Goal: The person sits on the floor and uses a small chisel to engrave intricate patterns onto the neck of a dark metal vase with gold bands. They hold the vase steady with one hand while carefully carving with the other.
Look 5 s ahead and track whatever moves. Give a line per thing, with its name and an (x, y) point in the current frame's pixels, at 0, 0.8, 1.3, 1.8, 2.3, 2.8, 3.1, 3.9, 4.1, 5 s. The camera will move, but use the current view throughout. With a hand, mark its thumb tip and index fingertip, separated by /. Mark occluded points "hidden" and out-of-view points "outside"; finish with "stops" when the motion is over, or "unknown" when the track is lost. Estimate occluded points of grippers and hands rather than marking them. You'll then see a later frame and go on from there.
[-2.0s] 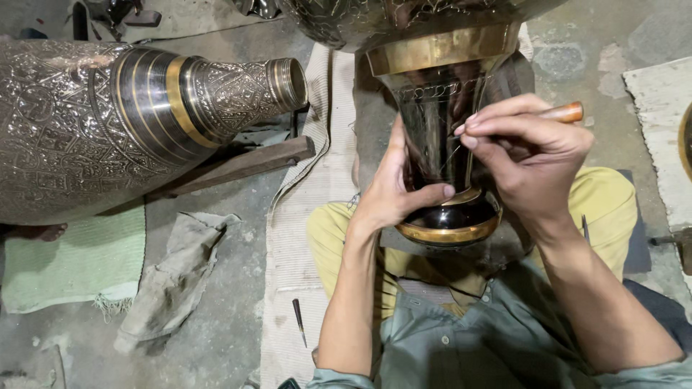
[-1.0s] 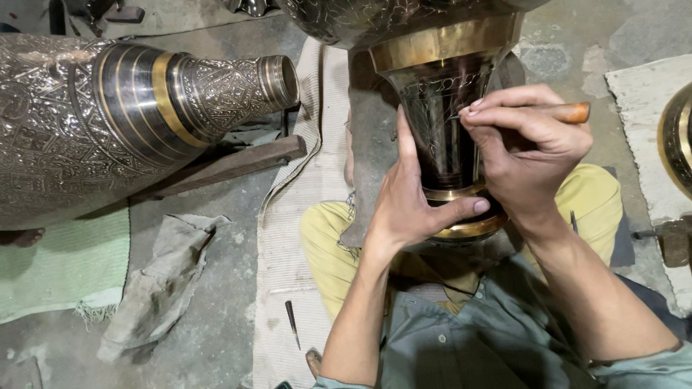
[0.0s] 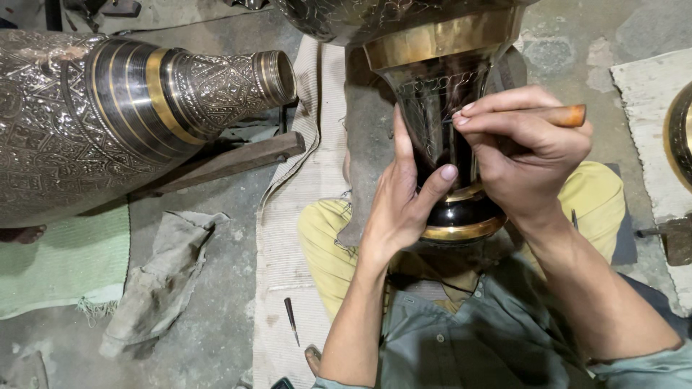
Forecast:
small chisel with orange wooden handle: (521, 117) (521, 118) (525, 125) (525, 136) (523, 138) (535, 110) (534, 111) (532, 113) (531, 115) (527, 126)
left hand: (452, 168)/(392, 102) (435, 183)/(393, 97) (433, 179)/(393, 99) (433, 177)/(393, 98) (437, 162)/(393, 99) (438, 147)/(395, 102) (424, 133)/(389, 105) stops
right hand: (465, 119)/(464, 119) (473, 125)/(465, 130) (482, 137)/(473, 140) (479, 146)/(476, 153) (484, 145)/(484, 151) (486, 111)/(497, 116) (486, 111)/(496, 124) (484, 113)/(494, 124) (483, 116)/(495, 128) (480, 128)/(489, 147)

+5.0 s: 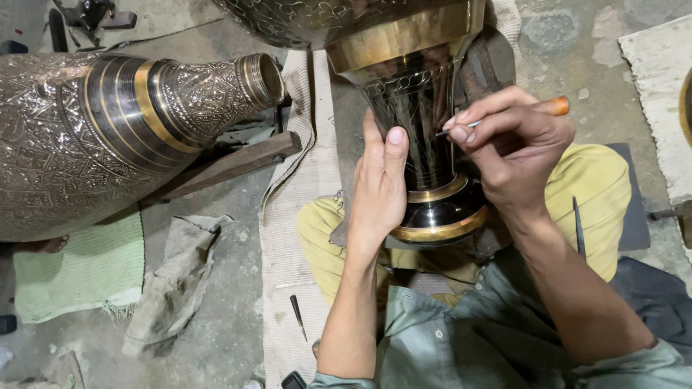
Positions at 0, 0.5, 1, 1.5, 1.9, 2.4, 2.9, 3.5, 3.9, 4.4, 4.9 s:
small chisel with orange wooden handle: (504, 119) (503, 133) (498, 151) (485, 101) (479, 102) (482, 107) (485, 110) (491, 112) (496, 117) stops
left hand: (394, 129)/(370, 103) (393, 127)/(375, 96) (393, 126)/(381, 93) (392, 130)/(376, 93) (386, 130)/(374, 91) (388, 131)/(376, 92) (387, 131)/(374, 91) (390, 129)/(376, 93) (394, 127)/(374, 96) (393, 126)/(378, 93) (392, 124)/(379, 91)
right hand: (456, 124)/(467, 143) (454, 139)/(466, 158) (450, 157)/(461, 176) (423, 108)/(430, 124) (424, 106)/(428, 124) (431, 114)/(433, 134) (441, 118)/(436, 135) (444, 127)/(444, 144) (453, 130)/(453, 148) (451, 135)/(456, 154) (453, 138)/(462, 154)

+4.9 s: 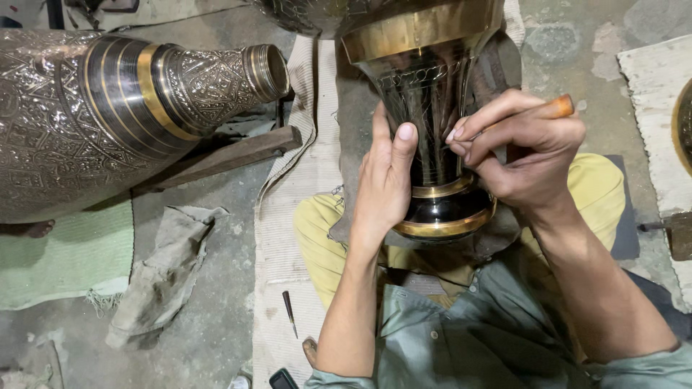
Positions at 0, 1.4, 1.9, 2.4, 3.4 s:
small chisel with orange wooden handle: (510, 123) (520, 103) (518, 109) (519, 116) (514, 127)
right hand: (463, 139)/(471, 155) (472, 106)/(482, 129) (468, 111)/(481, 137) (471, 118)/(482, 143) (465, 130)/(478, 155)

